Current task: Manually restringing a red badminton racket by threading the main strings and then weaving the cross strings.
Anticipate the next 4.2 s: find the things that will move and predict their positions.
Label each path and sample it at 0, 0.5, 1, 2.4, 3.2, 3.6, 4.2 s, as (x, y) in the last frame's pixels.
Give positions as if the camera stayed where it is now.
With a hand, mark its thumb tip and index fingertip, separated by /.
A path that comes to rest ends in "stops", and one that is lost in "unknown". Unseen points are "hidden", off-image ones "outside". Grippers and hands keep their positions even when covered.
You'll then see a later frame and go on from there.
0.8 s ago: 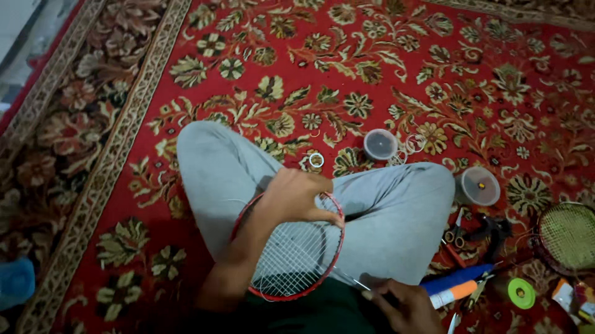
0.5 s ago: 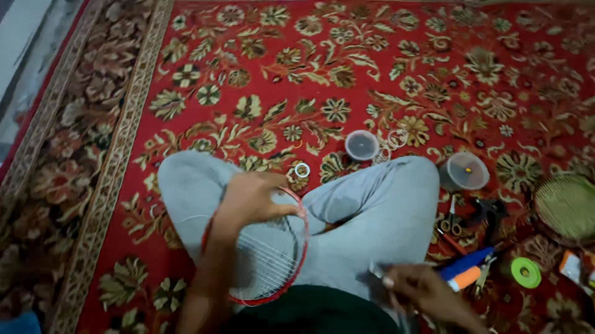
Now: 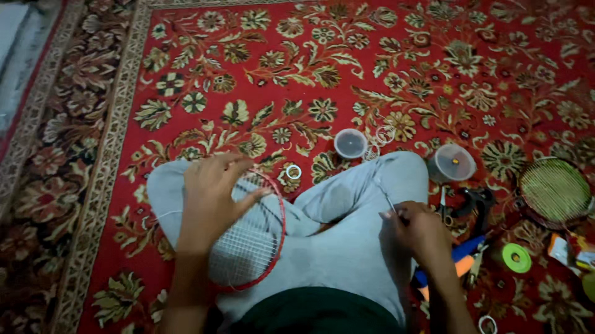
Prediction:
red badminton racket: (240, 230) (229, 228) (223, 234) (227, 230) stops
coil of white string: (293, 172) (289, 172) (295, 172) (294, 264) (290, 253) (281, 253) (288, 281)
left hand: (267, 194)/(252, 168) (256, 231)/(257, 231) (264, 226)/(273, 210) (284, 261)/(292, 265) (284, 257)/(289, 258) (270, 261)/(284, 260) (281, 272)/(292, 276)
right hand: (388, 213)/(397, 211) (290, 179)/(290, 173) (306, 174)/(304, 181) (311, 252)/(308, 255) (300, 261)/(302, 258) (305, 258)/(307, 251) (313, 235)/(309, 241)

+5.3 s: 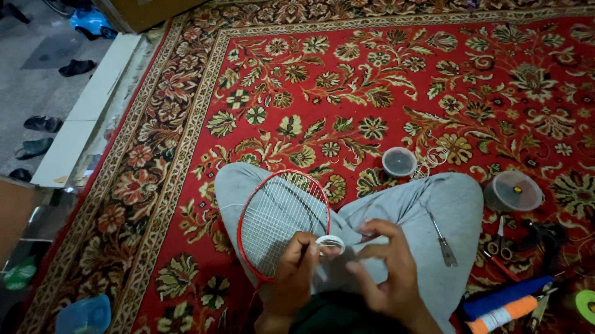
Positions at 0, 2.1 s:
coil of white string: (329, 246) (312, 272)
left hand: (316, 244)/(325, 249) (303, 270)/(315, 276)
right hand: (349, 262)/(360, 251) (412, 281)/(414, 295)

